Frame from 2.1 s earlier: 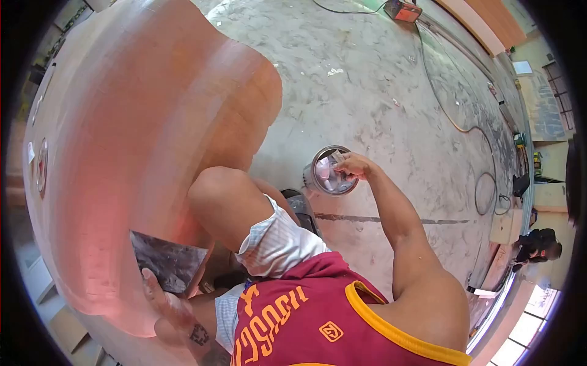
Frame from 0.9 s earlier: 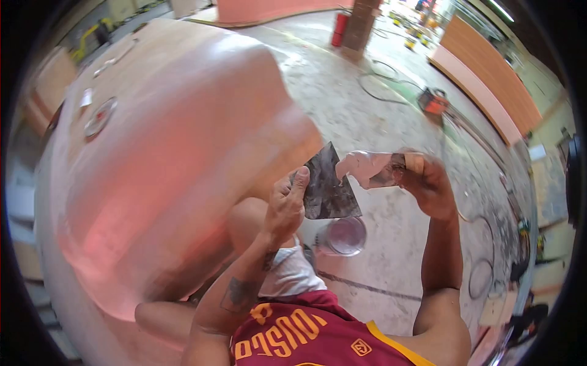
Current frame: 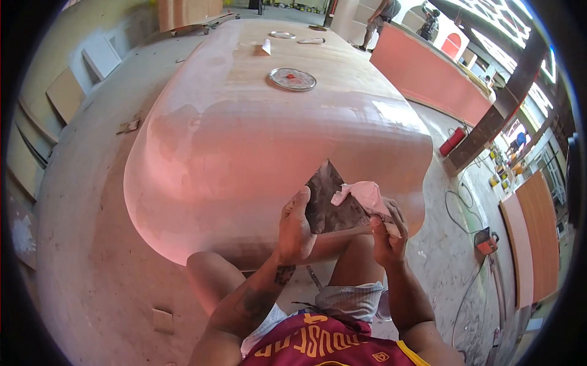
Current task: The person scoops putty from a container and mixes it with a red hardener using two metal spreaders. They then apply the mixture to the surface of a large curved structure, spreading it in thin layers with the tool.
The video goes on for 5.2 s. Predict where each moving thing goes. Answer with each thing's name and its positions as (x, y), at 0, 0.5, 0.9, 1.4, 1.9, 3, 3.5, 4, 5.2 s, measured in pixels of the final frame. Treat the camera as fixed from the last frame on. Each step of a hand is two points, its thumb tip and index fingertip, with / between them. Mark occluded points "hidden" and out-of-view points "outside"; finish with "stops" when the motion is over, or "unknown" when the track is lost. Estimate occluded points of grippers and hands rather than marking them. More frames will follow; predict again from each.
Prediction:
wide dark metal spreader: (330, 203) (289, 190) (276, 185) (274, 188) (285, 194) (282, 196) (284, 197) (290, 199) (298, 205)
metal spreader with wooden grip: (376, 205) (315, 190) (310, 193) (329, 174) (339, 178) (322, 201) (317, 202) (328, 209) (330, 228)
left hand: (303, 189)/(316, 183) (261, 179)/(281, 175) (248, 181)/(270, 176) (245, 184)/(262, 183) (259, 188)/(274, 184) (256, 191)/(270, 193) (262, 191)/(273, 192) (266, 191)/(277, 192) (273, 192)/(287, 195)
right hand: (373, 218)/(372, 198) (321, 210)/(317, 179) (309, 211)/(308, 179) (341, 191)/(342, 184) (340, 198)/(334, 193) (319, 216)/(318, 204) (318, 223)/(319, 217) (327, 223)/(325, 223) (318, 222)/(310, 228)

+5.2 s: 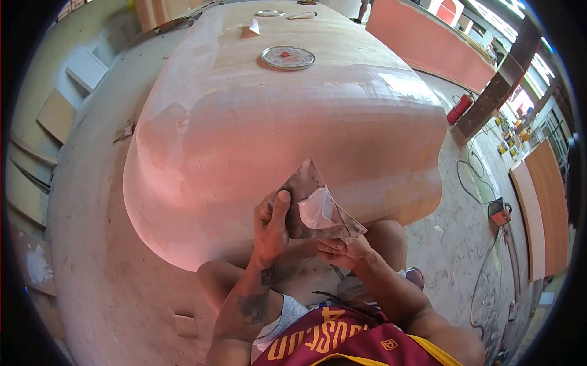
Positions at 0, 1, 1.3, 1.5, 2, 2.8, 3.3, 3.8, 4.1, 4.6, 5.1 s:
wide dark metal spreader: (312, 205) (258, 184) (253, 181) (252, 181) (251, 181) (264, 187) (272, 191) (302, 193) (347, 211) (350, 235) (365, 215)
metal spreader with wooden grip: (349, 224) (293, 43) (290, 47) (292, 50) (295, 44) (302, 184) (316, 195) (348, 222) (366, 233) (404, 217) (394, 217)
left hand: (281, 194)/(297, 194) (231, 183)/(245, 187) (227, 180)/(237, 197) (227, 180)/(241, 189) (228, 177)/(243, 180) (231, 187)/(248, 186) (239, 187)/(255, 187) (272, 192)/(276, 215) (327, 207)/(327, 224) (323, 223)/(335, 218) (334, 205)/(356, 199)
right hand: (334, 217)/(327, 226) (301, 43)/(292, 40) (302, 44)/(291, 46) (302, 46)/(291, 47) (300, 45)/(289, 42) (313, 202)/(292, 174) (328, 205)/(303, 183) (361, 229)/(354, 218) (371, 233)/(362, 222) (404, 226)/(411, 202) (391, 232)/(399, 206)

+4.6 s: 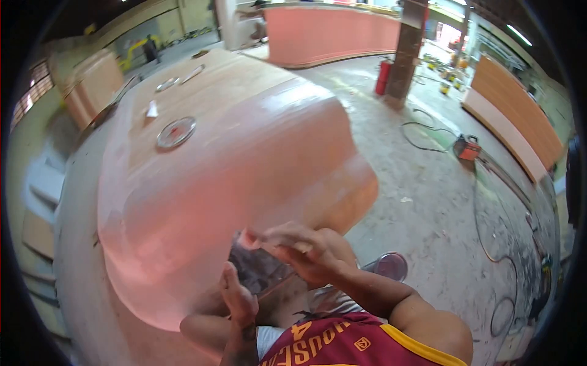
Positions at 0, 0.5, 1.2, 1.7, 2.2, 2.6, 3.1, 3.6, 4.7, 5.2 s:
wide dark metal spreader: (257, 265) (250, 249) (215, 243) (216, 253) (214, 255) (208, 256) (211, 255) (203, 254) (212, 251) (242, 251)
metal spreader with wooden grip: (271, 242) (265, 244) (235, 234) (213, 258) (212, 262) (217, 266) (213, 260) (220, 254) (267, 261) (283, 259)
left hand: (226, 265)/(239, 256) (220, 250)/(238, 239) (188, 249)/(205, 244) (196, 256)/(215, 256) (196, 257)/(214, 262) (191, 256)/(209, 261) (191, 257)/(209, 260) (181, 261)/(197, 260) (186, 258)/(204, 270) (220, 259)/(234, 270)
right hand: (278, 248)/(268, 228) (275, 255)/(258, 236) (257, 243)/(229, 228) (231, 264)/(207, 260) (227, 266)/(206, 263) (231, 262)/(210, 260) (226, 257)/(207, 253) (232, 264)/(215, 247) (277, 263)/(271, 254) (287, 262)/(281, 253)

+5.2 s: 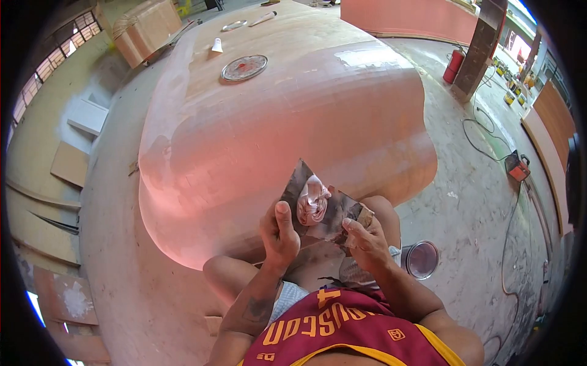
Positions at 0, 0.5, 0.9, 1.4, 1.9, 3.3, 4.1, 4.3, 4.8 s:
wide dark metal spreader: (305, 197) (314, 222) (302, 208) (291, 197) (282, 199) (287, 205) (262, 200) (257, 196) (292, 197)
metal spreader with wooden grip: (342, 216) (341, 194) (326, 204) (336, 209) (310, 204) (292, 201) (310, 207) (356, 176) (335, 209)
left hand: (280, 201)/(289, 216) (299, 223)/(305, 221) (271, 204)/(297, 196) (254, 196)/(276, 192) (250, 201)/(276, 204) (254, 207)/(278, 208) (226, 208)/(245, 219) (222, 206)/(240, 220) (263, 210)/(282, 221)
right hand: (347, 220)/(341, 209) (347, 199)/(339, 188) (334, 218)/(328, 203) (338, 219)/(328, 199) (323, 213)/(298, 194) (310, 208)/(287, 192) (322, 216)/(313, 200) (359, 196)/(351, 182) (339, 217)/(330, 207)

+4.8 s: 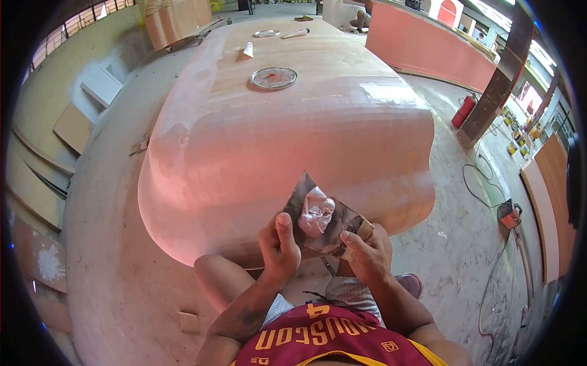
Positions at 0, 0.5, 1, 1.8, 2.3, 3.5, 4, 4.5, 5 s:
wide dark metal spreader: (309, 209) (312, 227) (301, 210) (317, 212) (310, 216) (322, 214) (313, 219) (301, 201) (323, 208)
metal spreader with wooden grip: (343, 227) (353, 204) (338, 219) (347, 221) (332, 215) (350, 217) (336, 219) (348, 220) (351, 223)
left hand: (282, 215)/(293, 230) (280, 221)/(298, 225) (267, 202)/(286, 207) (295, 225)/(300, 242) (279, 206)/(300, 210) (300, 225)/(304, 239) (283, 209)/(307, 210) (261, 198)/(278, 213) (297, 216)/(305, 230)
right hand: (346, 234)/(338, 224) (354, 218)/(355, 204) (336, 231)/(333, 213) (352, 227)/(343, 220) (339, 224)/(334, 209) (356, 225)/(348, 217) (342, 228)/(335, 210) (356, 227)/(353, 213) (359, 227)/(351, 219)

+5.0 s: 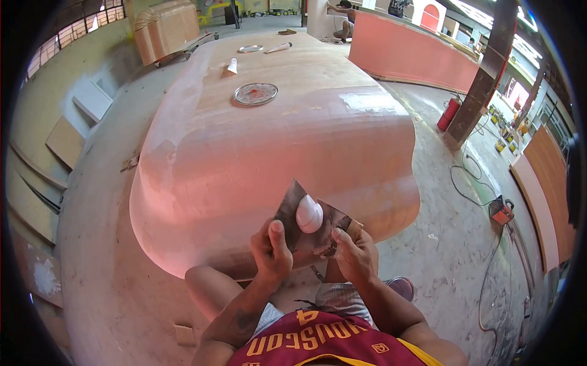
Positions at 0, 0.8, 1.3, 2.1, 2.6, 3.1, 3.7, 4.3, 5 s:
wide dark metal spreader: (299, 215) (292, 229) (278, 209) (305, 245) (277, 218) (264, 213) (263, 217) (265, 217) (255, 221)
metal spreader with wooden grip: (329, 229) (319, 230) (343, 233) (332, 208) (306, 217) (278, 232) (271, 242) (271, 224) (293, 230)
left hand: (274, 223)/(284, 236) (265, 223)/(284, 229) (245, 209)/(252, 231) (283, 244)/(289, 250) (243, 214)/(265, 217) (240, 214)/(259, 223) (238, 215)/(258, 224) (239, 219)/(260, 224) (223, 222)/(244, 218)
right hand: (337, 232)/(329, 225) (323, 244)/(314, 222) (354, 240)/(347, 239) (338, 223)/(334, 212) (307, 229)/(298, 209) (301, 242)/(274, 223) (291, 248)/(264, 235) (289, 234)/(264, 212) (289, 241)/(281, 217)

